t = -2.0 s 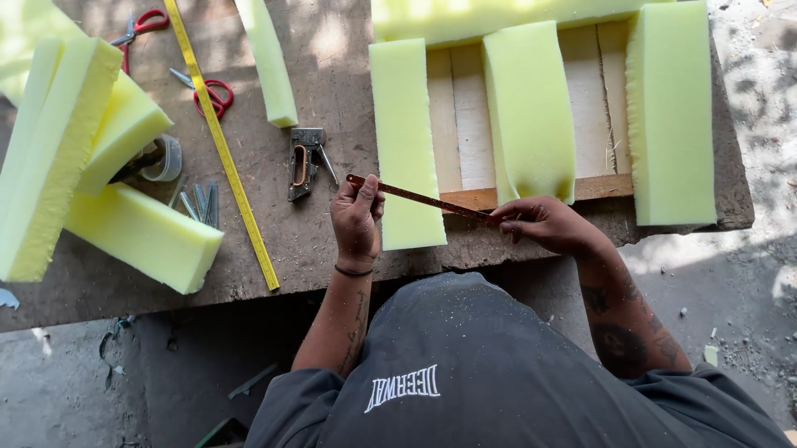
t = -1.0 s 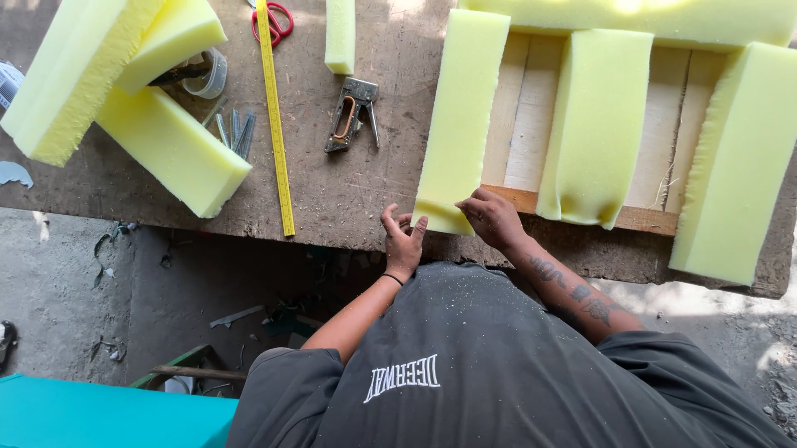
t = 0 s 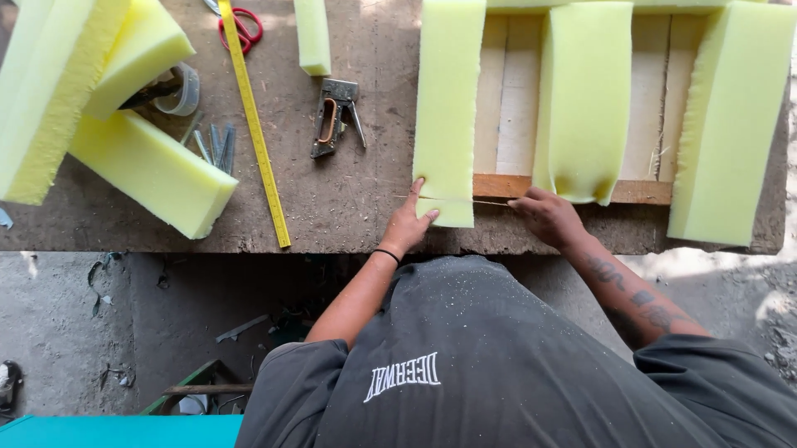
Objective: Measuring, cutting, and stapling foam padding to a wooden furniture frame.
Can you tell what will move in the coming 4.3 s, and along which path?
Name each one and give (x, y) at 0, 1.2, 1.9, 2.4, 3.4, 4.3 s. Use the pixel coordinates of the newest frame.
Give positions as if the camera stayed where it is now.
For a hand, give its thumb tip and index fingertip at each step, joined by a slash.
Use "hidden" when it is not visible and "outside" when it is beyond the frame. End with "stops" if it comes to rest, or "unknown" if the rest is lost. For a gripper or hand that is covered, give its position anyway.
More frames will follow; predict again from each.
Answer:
orange hacksaw blade: (461, 200) (437, 204) (471, 221) stops
metal staple gun: (334, 116) (334, 116) (337, 112) (336, 122) (400, 212) (425, 194)
small yellow foam offcut: hidden (442, 231) (344, 215) stops
left hand: (438, 211)/(422, 177) (437, 232)/(426, 174) (358, 151)/(322, 129) (345, 134)/(327, 127) (422, 243)/(421, 222) (434, 207)/(426, 213)
right hand: (518, 211)/(518, 211) (487, 207)/(486, 208) (453, 202)/(413, 180) (434, 198)/(414, 173) (449, 199)/(420, 165) (449, 144)/(427, 149)

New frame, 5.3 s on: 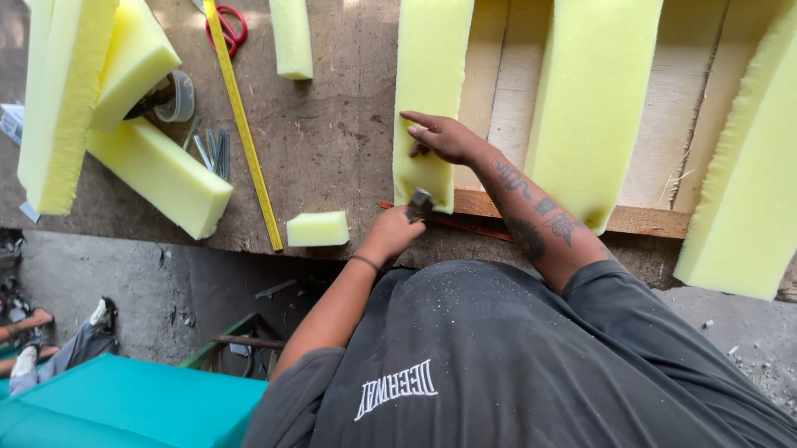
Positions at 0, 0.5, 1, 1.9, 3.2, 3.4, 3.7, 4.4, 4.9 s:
metal staple gun: (416, 209) (350, 159) (341, 175) (341, 175) (341, 175) (341, 175) (341, 175) (311, 176) outside
yellow foam strip: (431, 97) (431, 97) (437, 118) (428, 93) (429, 78) stops
left hand: (420, 227)/(415, 220) (363, 147)/(343, 135) (427, 28)/(430, 11) outside outside outside (377, 70)/(374, 71) (320, 195)/(320, 190) outside
right hand: (408, 129)/(399, 113) (433, 79)/(444, 34) (443, 21)/(444, 11) (427, 2)/outside outside outside stops

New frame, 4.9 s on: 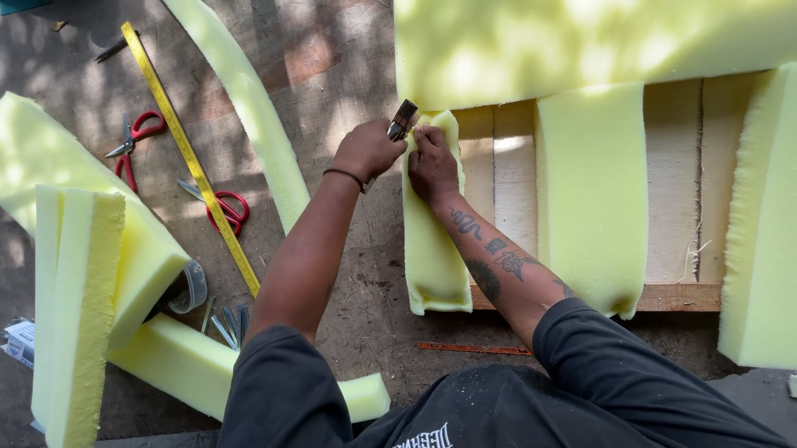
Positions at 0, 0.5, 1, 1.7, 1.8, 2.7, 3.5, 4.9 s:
metal staple gun: (398, 126) (409, 107) (411, 113) (356, 150) (341, 180) (345, 219) stops
yellow foam strip: (763, 224) (763, 224) (763, 224) (763, 224) (763, 224) (763, 224) (763, 224) outside
left hand: (409, 142)/(393, 142) (406, 131)/(397, 132) (400, 139)/(394, 146) (364, 173)/(358, 173) (348, 200)/(339, 202) (408, 121)/(406, 101) (433, 126)/(420, 105) (522, 362)/(507, 348)
right hand: (417, 150)/(415, 127) (421, 148)/(415, 130) (420, 148)/(417, 133) (420, 151)/(413, 127) (413, 150)/(407, 126) (441, 128)/(439, 111) (464, 97)/(462, 101) outside

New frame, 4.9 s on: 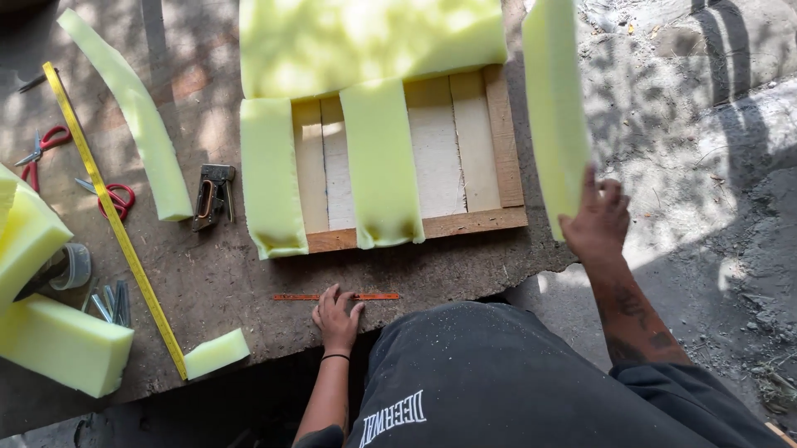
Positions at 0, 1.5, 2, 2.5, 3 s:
yellow foam strip: (557, 112) (499, 168) (497, 183) (497, 161) (494, 163)
left hand: (364, 302)/(353, 293) (465, 237)/(457, 177) (504, 215)/(468, 182) (482, 155)/(468, 151) (491, 80)/(469, 60)
right hand: (564, 217)/(590, 164) (574, 141)/(631, 100) (512, 193)/(525, 173) (511, 159)/(521, 141) (514, 142)/(509, 142)

